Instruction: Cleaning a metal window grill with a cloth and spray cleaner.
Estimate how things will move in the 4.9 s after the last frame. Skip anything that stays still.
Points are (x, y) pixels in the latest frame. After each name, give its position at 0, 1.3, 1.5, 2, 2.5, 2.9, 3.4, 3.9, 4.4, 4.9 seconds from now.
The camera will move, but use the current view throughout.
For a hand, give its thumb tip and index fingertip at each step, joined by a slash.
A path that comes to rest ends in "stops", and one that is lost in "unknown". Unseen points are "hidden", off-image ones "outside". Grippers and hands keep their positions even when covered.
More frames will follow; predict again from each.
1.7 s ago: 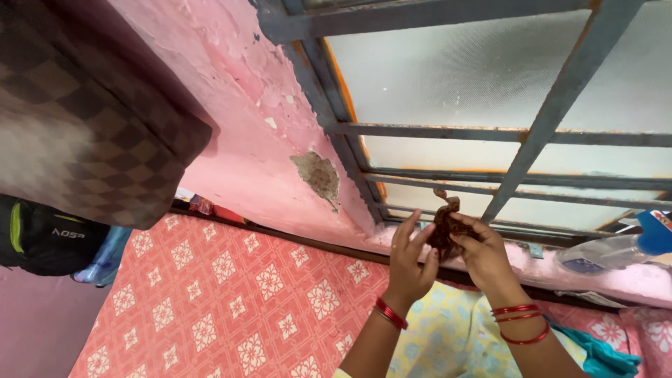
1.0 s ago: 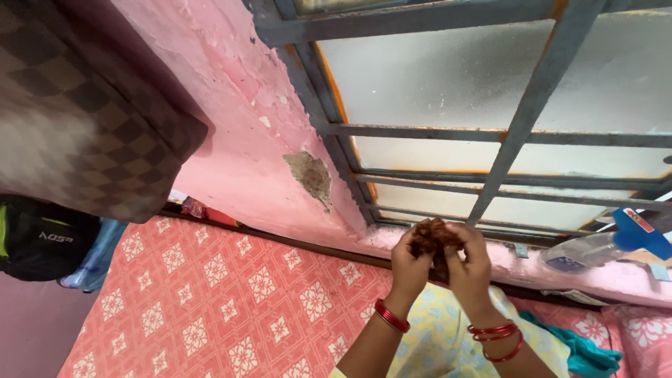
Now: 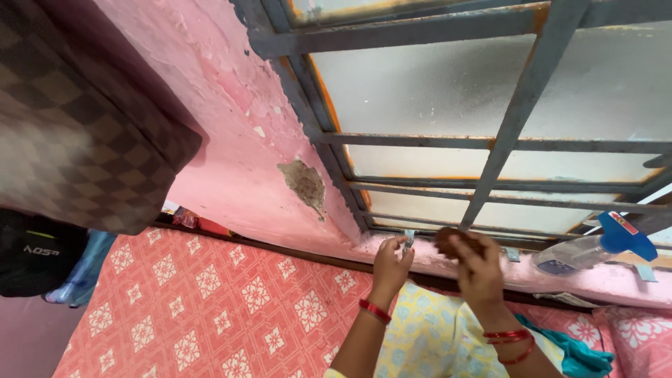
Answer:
brown cleaning cloth: (454, 243) (396, 208) (364, 209) (382, 205) (384, 238) (370, 229) (404, 234) (419, 241) (450, 250) (499, 238)
left hand: (412, 249)/(406, 238) (412, 239)/(402, 233) (409, 238)/(403, 233) (412, 238)/(400, 232) (411, 238)/(405, 233) (410, 246)/(406, 241) (413, 245)/(409, 246) (409, 241)/(402, 238) (439, 262)/(443, 244) (439, 257)/(440, 249)
right hand: (460, 254)/(453, 234) (406, 224)/(393, 209) (377, 225)/(366, 214) (394, 222)/(375, 204) (397, 249)/(388, 234) (389, 237)/(378, 231) (420, 244)/(414, 234) (431, 257)/(433, 241) (455, 271)/(457, 243) (508, 253)/(517, 237)

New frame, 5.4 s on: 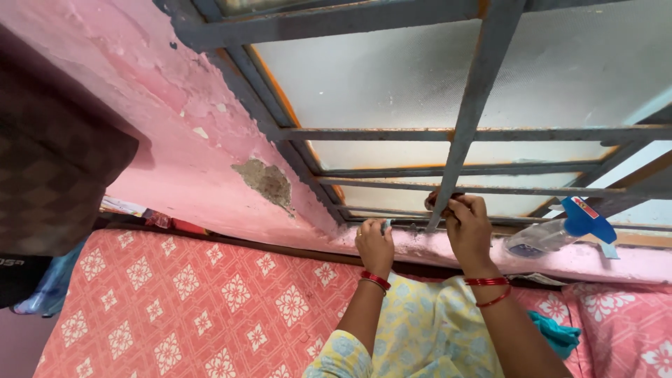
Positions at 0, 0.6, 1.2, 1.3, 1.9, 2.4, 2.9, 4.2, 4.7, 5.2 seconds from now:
brown cleaning cloth: (443, 203) (447, 188) (472, 181) (473, 182) (432, 204) (472, 230) (473, 211) (466, 203) (460, 204) (431, 213)
right hand: (451, 213)/(450, 202) (451, 201)/(452, 192) (465, 191)/(471, 177) (470, 190)/(477, 177) (441, 204)/(443, 197) (474, 236)/(484, 234) (474, 215)/(482, 212) (471, 200)/(482, 193) (465, 205)/(477, 200) (445, 212)/(455, 204)

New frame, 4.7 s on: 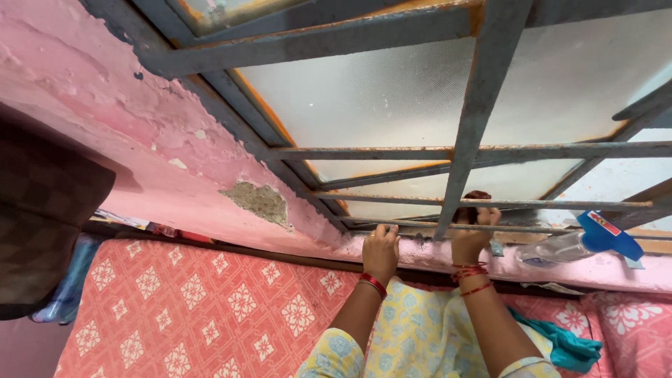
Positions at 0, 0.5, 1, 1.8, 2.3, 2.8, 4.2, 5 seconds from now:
brown cleaning cloth: (470, 207) (441, 216) (458, 218) (411, 217) (409, 212) (412, 215) (440, 260) (449, 271)
left hand: (399, 239)/(396, 226) (398, 237)/(395, 225) (398, 238)/(395, 225) (391, 238)/(392, 229) (393, 235)/(390, 227) (393, 237)/(392, 231) (433, 275)/(433, 261) (433, 275)/(441, 264)
right hand: (476, 208)/(489, 203) (455, 215)/(466, 207) (462, 217)/(467, 213) (414, 217)/(422, 210) (414, 211)/(421, 204) (408, 213)/(413, 207) (449, 266)/(446, 256) (457, 283)/(461, 271)

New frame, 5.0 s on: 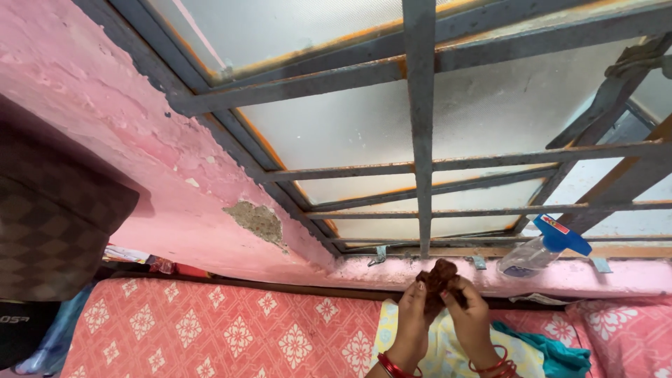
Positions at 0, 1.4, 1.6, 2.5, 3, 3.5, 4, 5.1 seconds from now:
brown cleaning cloth: (437, 281) (476, 215) (473, 211) (489, 194) (487, 201) (444, 209) (516, 254) (659, 279)
frosted glass window sash with metal handle: (399, 126) (399, 126) (399, 126) (399, 126) (399, 126) (399, 126) (399, 126) (448, 131)
left hand: (422, 284)/(429, 275) (385, 260)/(378, 246) (388, 260)/(379, 245) (384, 257)/(384, 255) (384, 259)/(383, 260) (383, 260)/(383, 260) (431, 256)/(433, 241) (652, 114)/(644, 78)
right hand: (445, 292)/(448, 282) (473, 225)/(485, 211) (462, 216)/(479, 213) (486, 198)/(496, 193) (474, 203)/(487, 195) (448, 221)/(454, 208) (518, 263)/(529, 249) (659, 289)/outside

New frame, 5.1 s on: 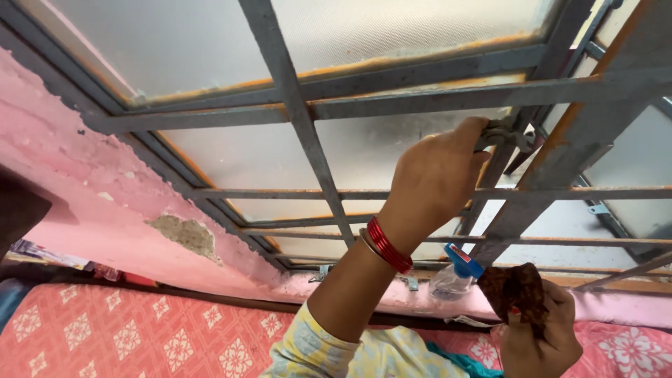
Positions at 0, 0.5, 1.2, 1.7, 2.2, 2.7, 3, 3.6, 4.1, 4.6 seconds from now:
brown cleaning cloth: (514, 294) (517, 296) (443, 261) (455, 250) (467, 238) (460, 244) (455, 247) (433, 196) (617, 179) (545, 178)
frosted glass window sash with metal handle: (341, 158) (336, 160) (334, 158) (330, 161) (328, 161) (328, 162) (326, 163) (337, 153) (337, 155) (324, 157)
left hand: (487, 156)/(481, 126) (479, 157)/(461, 149) (479, 176)/(467, 155) (453, 198)/(435, 186) (450, 197)/(432, 191) (449, 192)/(429, 189) (445, 191)/(428, 185) (426, 180)/(403, 186) (423, 182)/(404, 187) (451, 182)/(404, 195)
right hand: (513, 302)/(524, 285) (517, 299)/(527, 286) (469, 275)/(471, 257) (370, 255)/(365, 244) (486, 257)/(473, 231) (395, 259)/(381, 242) (485, 259)/(480, 236) (428, 207)/(430, 200) (613, 194)/(634, 183) (554, 198)/(557, 171)

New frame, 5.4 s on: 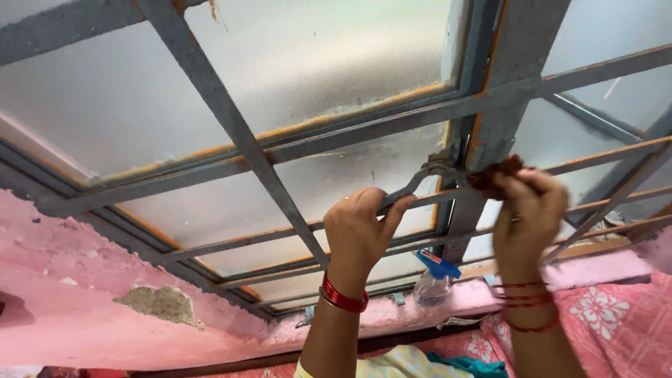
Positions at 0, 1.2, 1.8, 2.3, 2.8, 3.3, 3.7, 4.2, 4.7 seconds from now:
brown cleaning cloth: (497, 177) (475, 234) (482, 229) (421, 243) (474, 249) (481, 263) (480, 272) (487, 279) (423, 294)
clear spray bottle with blue nozzle: (434, 280) (434, 280) (434, 280) (434, 280) (434, 280) (434, 280) (430, 274) (427, 297) outside
frosted glass window sash with metal handle: (299, 197) (305, 197) (308, 195) (309, 199) (312, 196) (315, 191) stops
left hand: (414, 198)/(375, 217) (416, 202)/(380, 217) (419, 198)/(382, 214) (417, 202)/(382, 219) (402, 211)/(391, 199) (395, 286)/(392, 278) (457, 287)/(419, 255) (438, 297)/(419, 272) (324, 377)/(303, 364)
right hand: (511, 199)/(503, 181) (480, 242)/(467, 234) (495, 243)/(484, 234) (440, 262)/(424, 247) (486, 260)/(488, 253) (491, 271)/(493, 266) (491, 282)/(492, 275) (495, 287)/(498, 281) (438, 302)/(435, 296)

